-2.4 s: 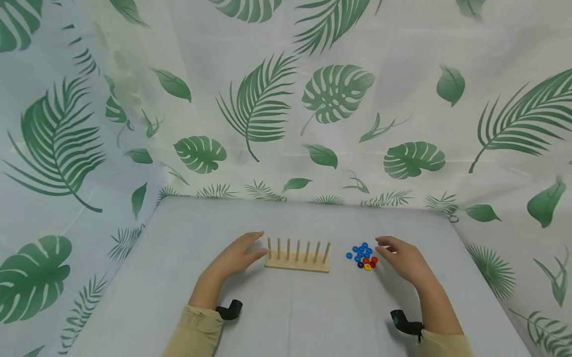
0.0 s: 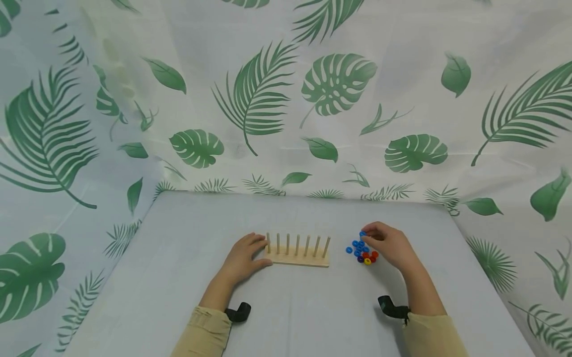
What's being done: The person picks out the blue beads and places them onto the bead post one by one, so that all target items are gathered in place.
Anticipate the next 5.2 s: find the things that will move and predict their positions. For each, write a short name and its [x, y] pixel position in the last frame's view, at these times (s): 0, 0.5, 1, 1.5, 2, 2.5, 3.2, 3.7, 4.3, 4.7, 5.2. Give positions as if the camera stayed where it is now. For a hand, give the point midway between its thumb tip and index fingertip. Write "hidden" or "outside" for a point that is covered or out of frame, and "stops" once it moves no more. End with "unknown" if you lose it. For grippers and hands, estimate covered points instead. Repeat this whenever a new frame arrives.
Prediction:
blue bead: [362, 234] [342, 232] [331, 235] [327, 243] [325, 252] stops
right hand: [371, 234] [349, 233] [339, 236] [336, 244] [334, 253] [333, 256] [333, 256] [333, 256] [362, 237] [382, 229] [378, 232]

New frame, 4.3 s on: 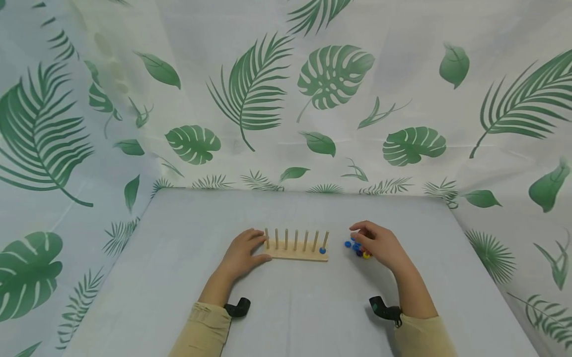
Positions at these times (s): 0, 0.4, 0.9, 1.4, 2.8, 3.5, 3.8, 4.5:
blue bead: [362, 233] [362, 233] [362, 233] [362, 233] [364, 228] [365, 224] [360, 220] [342, 225]
right hand: [360, 232] [380, 223] [377, 226] [371, 231] [372, 230] [372, 226] [368, 221] [349, 226]

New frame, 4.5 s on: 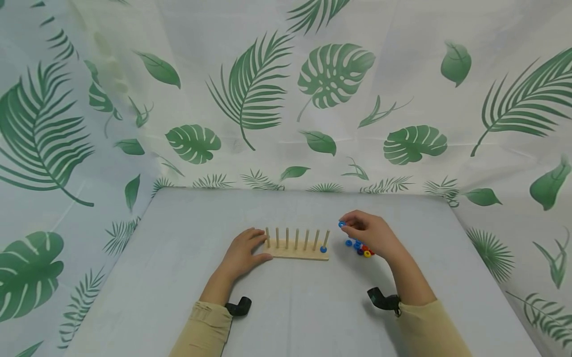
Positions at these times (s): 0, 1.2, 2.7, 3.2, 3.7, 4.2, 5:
blue bead: [342, 224] [327, 235] [324, 247] stops
right hand: [349, 225] [335, 236] [332, 248] [332, 248] [332, 248] [337, 242] [374, 223]

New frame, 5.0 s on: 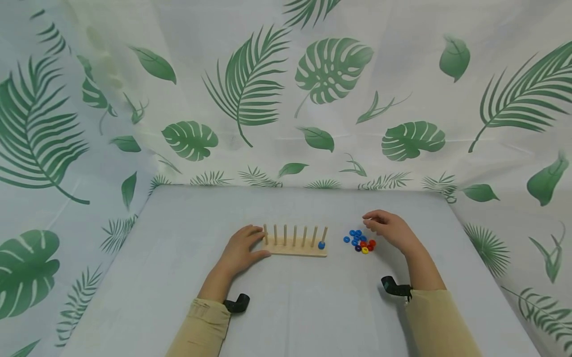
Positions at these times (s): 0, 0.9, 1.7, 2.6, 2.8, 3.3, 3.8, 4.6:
blue bead: [358, 232] [358, 232] [359, 230] [361, 227] [361, 223] [352, 221] [339, 225] [327, 225]
right hand: [372, 219] [369, 229] [367, 229] [369, 228] [369, 225] [360, 224] [346, 226] [334, 226]

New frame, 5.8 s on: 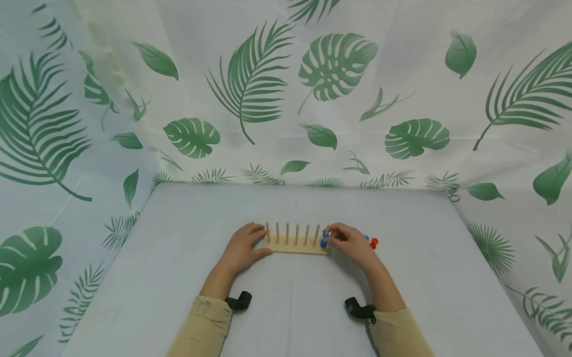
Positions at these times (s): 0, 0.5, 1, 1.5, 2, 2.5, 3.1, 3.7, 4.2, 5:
right hand: [334, 236] [332, 241] [331, 241] [334, 237] [348, 230] [374, 221] [376, 231] stops

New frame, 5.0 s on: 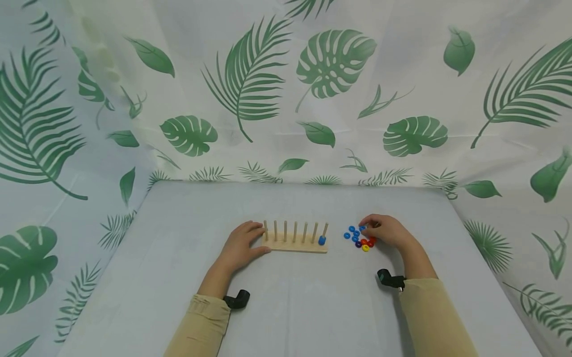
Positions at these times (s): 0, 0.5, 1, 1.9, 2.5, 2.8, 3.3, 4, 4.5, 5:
blue bead: [363, 227] [365, 224] [361, 218] [342, 220] [330, 220] [327, 222] [325, 228] [323, 234] stops
right hand: [370, 228] [372, 226] [369, 220] [348, 221] [337, 221] [335, 222] [333, 228] [331, 236] [332, 238] [347, 231]

